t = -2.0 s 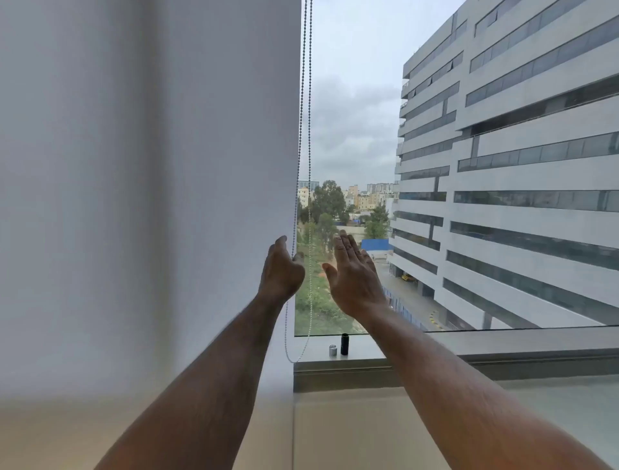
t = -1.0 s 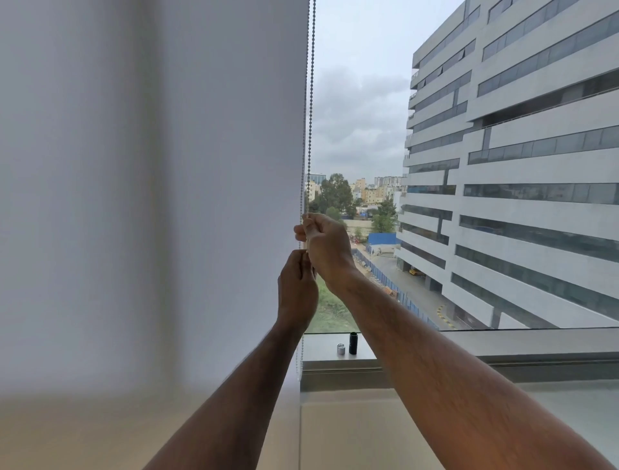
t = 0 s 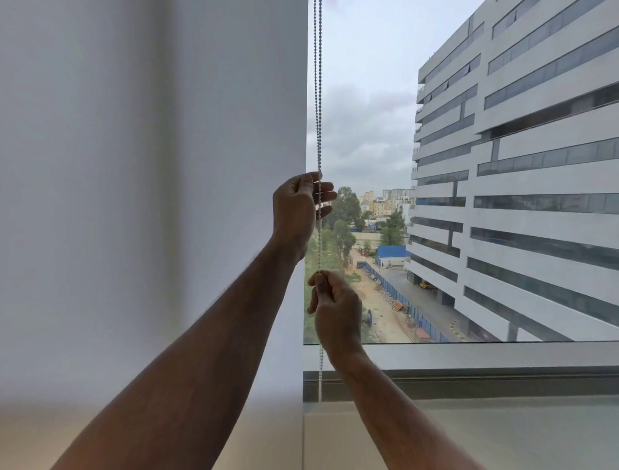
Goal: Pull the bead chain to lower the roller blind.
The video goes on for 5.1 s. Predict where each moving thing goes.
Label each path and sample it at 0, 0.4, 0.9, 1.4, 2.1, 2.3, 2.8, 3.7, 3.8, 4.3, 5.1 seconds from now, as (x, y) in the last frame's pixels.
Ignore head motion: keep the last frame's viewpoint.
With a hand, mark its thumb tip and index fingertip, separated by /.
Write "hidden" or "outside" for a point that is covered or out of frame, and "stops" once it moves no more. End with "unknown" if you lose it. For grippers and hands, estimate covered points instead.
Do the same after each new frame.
white bead chain loop: (319, 202) (317, 197) (311, 201) (311, 201) (314, 212) (313, 212) (312, 216) (319, 216) (317, 216) (310, 213) (313, 219)
white roller blind: (153, 233) (151, 229) (147, 234) (142, 236) (153, 229) (153, 228) (149, 217) (145, 210) (144, 207) (146, 199) (143, 188)
left hand: (304, 182)/(321, 178) (314, 192)/(332, 193) (306, 245)/(324, 253) (306, 294)/(324, 305) (298, 199)/(319, 196) (308, 201)/(327, 201) (306, 266)/(326, 273) (291, 296)/(313, 294) (288, 270)/(309, 266) (306, 208)/(325, 208) (309, 297)/(328, 306)
right hand: (323, 280)/(309, 285) (321, 306)/(307, 308) (336, 218)/(321, 214) (315, 201)/(297, 199) (313, 288)/(298, 294) (310, 316)/(294, 320) (337, 281)/(312, 279) (321, 242)/(304, 250) (319, 256)/(301, 265) (311, 323)/(295, 331) (319, 205)/(303, 204)

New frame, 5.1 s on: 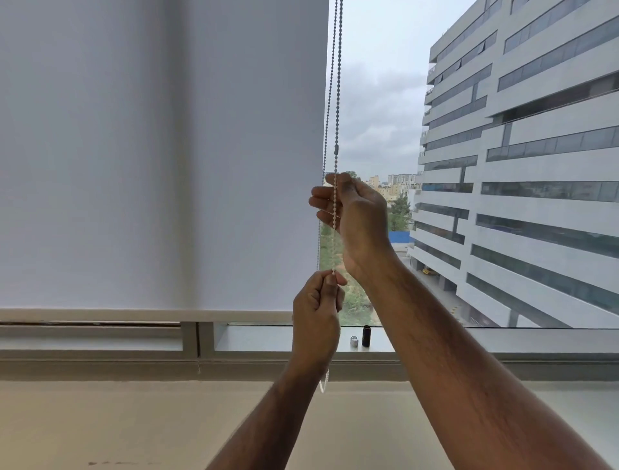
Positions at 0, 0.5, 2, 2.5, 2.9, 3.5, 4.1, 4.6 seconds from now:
white roller blind: (161, 161) (160, 150) (156, 119) (154, 110) (155, 97) (158, 83) (151, 72) (150, 65)
left hand: (328, 277)/(348, 286) (310, 285)/(330, 280) (325, 283)/(342, 294) (316, 296)/(339, 302) (316, 200)/(334, 195) (326, 218)/(344, 223) (325, 275)/(342, 283) (316, 281)/(338, 280)
right hand: (341, 182)/(325, 181) (339, 233)/(324, 239) (343, 182)/(330, 178) (343, 215)/(326, 217) (341, 264)/(324, 269) (349, 298)/(330, 293) (341, 170)/(324, 164) (340, 208)/(323, 214)

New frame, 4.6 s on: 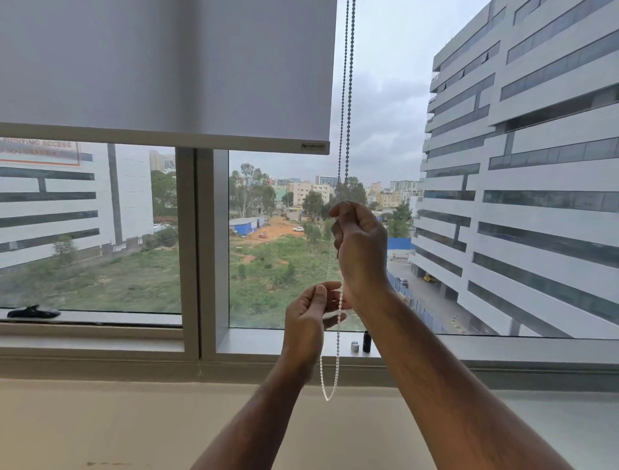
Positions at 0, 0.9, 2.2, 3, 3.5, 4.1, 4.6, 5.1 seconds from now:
white bead chain loop: (345, 196) (336, 191) (340, 197) (333, 190) (331, 194) (335, 193) (340, 193) (334, 191)
white roller blind: (166, 74) (177, 49) (180, 32) (218, 9) hidden hidden hidden hidden
left hand: (319, 285)/(341, 284) (332, 195)/(349, 201) (318, 279)/(339, 277) (324, 180)/(341, 187) (325, 242)/(339, 251) (330, 273)/(345, 284) (310, 176)/(328, 176) (328, 185)/(345, 189)
right hand: (345, 214)/(328, 219) (333, 300)/(316, 308) (340, 230)/(324, 236) (328, 284)/(309, 289) (351, 173)/(335, 170) (339, 174)/(325, 174) (341, 219)/(324, 222) (331, 264)/(315, 270)

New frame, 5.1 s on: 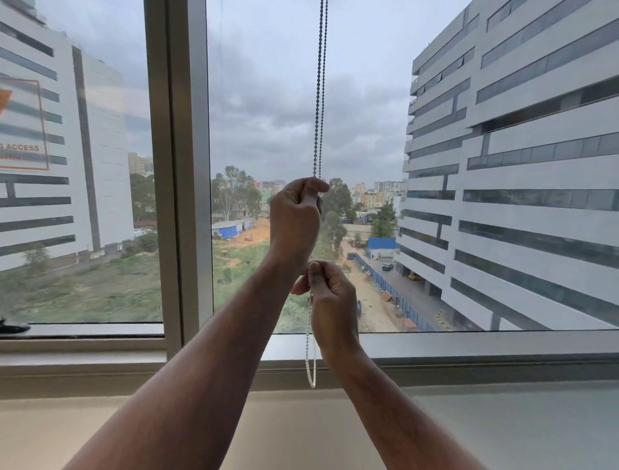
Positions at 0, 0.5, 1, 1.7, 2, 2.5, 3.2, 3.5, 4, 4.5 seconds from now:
white bead chain loop: (317, 194) (313, 197) (318, 200) (321, 201) (313, 204) (309, 202) (318, 205) (319, 209) (317, 225) (312, 237)
left hand: (311, 188)/(328, 193) (309, 231)/(324, 241) (314, 273)/(328, 286) (296, 188)/(314, 186) (311, 164)/(323, 160) (305, 227)/(320, 233) (311, 280)/(325, 289) (313, 284)/(326, 294) (314, 286)/(328, 292) (312, 304)/(320, 310)
right hand: (315, 268)/(300, 275) (338, 188)/(321, 181) (326, 167)/(309, 168) (320, 253)/(305, 254) (310, 282)/(298, 287) (324, 290)/(307, 288) (322, 184)/(307, 183) (325, 186)/(311, 187) (324, 203)/(310, 202) (310, 266)/(300, 270)

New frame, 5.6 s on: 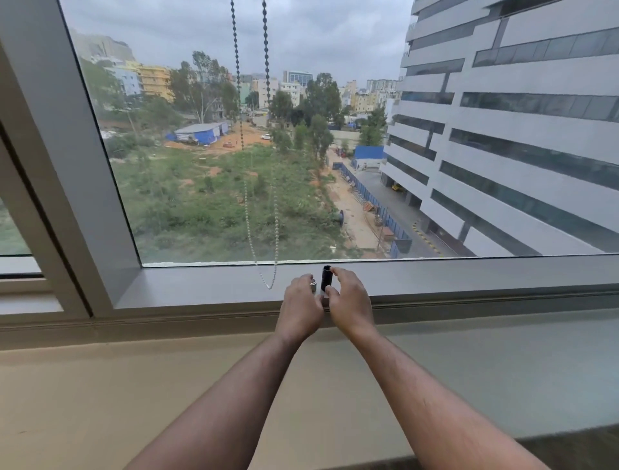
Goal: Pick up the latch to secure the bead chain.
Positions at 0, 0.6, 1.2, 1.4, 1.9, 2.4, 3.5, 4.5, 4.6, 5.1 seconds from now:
white bead chain loop: (259, 145) (259, 145) (259, 145) (259, 145) (259, 145) (224, 165) (247, 191) (254, 204) (252, 206) (249, 210)
black cylindrical latch body: (327, 278) (326, 275) (325, 293) (315, 301) (305, 322) (302, 325) (302, 316) (302, 349) (302, 348) (296, 347)
small silver-white latch insert: (313, 285) (316, 286) (300, 329) (255, 330) (226, 278) (248, 288) (266, 324) (274, 332) (275, 333) (270, 335)
left hand: (319, 292)/(311, 277) (310, 287)/(313, 279) (299, 333)/(301, 315) (263, 331)/(260, 320) (228, 283)/(229, 268) (250, 295)/(252, 278) (267, 325)/(275, 313) (274, 339)/(280, 323) stops
right hand: (329, 289)/(330, 272) (321, 279)/(323, 263) (313, 296)/(321, 287) (304, 303)/(309, 295) (298, 322)/(297, 311) (291, 325)/(290, 315) (280, 313)/(283, 315) (292, 352)/(297, 337) (291, 353)/(298, 335) (285, 357)/(295, 336)

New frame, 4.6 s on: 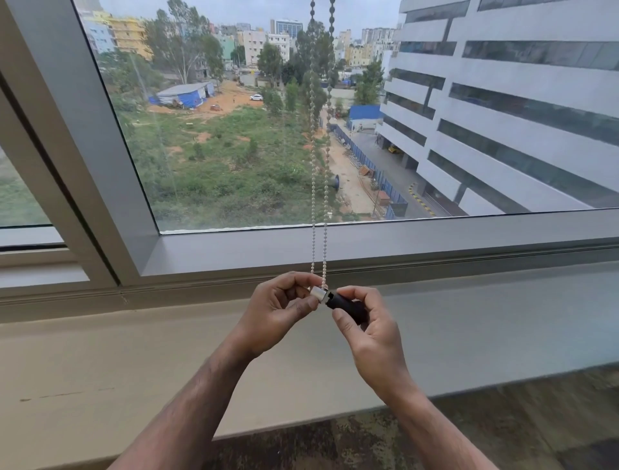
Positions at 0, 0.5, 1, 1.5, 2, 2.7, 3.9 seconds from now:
white bead chain loop: (320, 155) (321, 158) (327, 162) (322, 164) (316, 170) (319, 166) (308, 133)
black cylindrical latch body: (347, 307) (342, 307) (346, 310) (345, 313) (348, 315) (346, 321) (307, 312)
small silver-white latch insert: (318, 294) (316, 296) (320, 301) (318, 303) (321, 303) (321, 307) (305, 301)
left hand: (316, 301)/(321, 284) (315, 303)/(320, 285) (321, 306)/(325, 291) (320, 305)/(324, 287) (323, 309)/(325, 291) (322, 312)/(324, 297) (298, 311)/(305, 297)
right hand: (334, 313)/(340, 295) (329, 316)/(338, 296) (332, 318)/(341, 300) (333, 318)/(342, 306) (334, 323)/(346, 306) (332, 324)/(343, 315) (303, 320)/(300, 307)

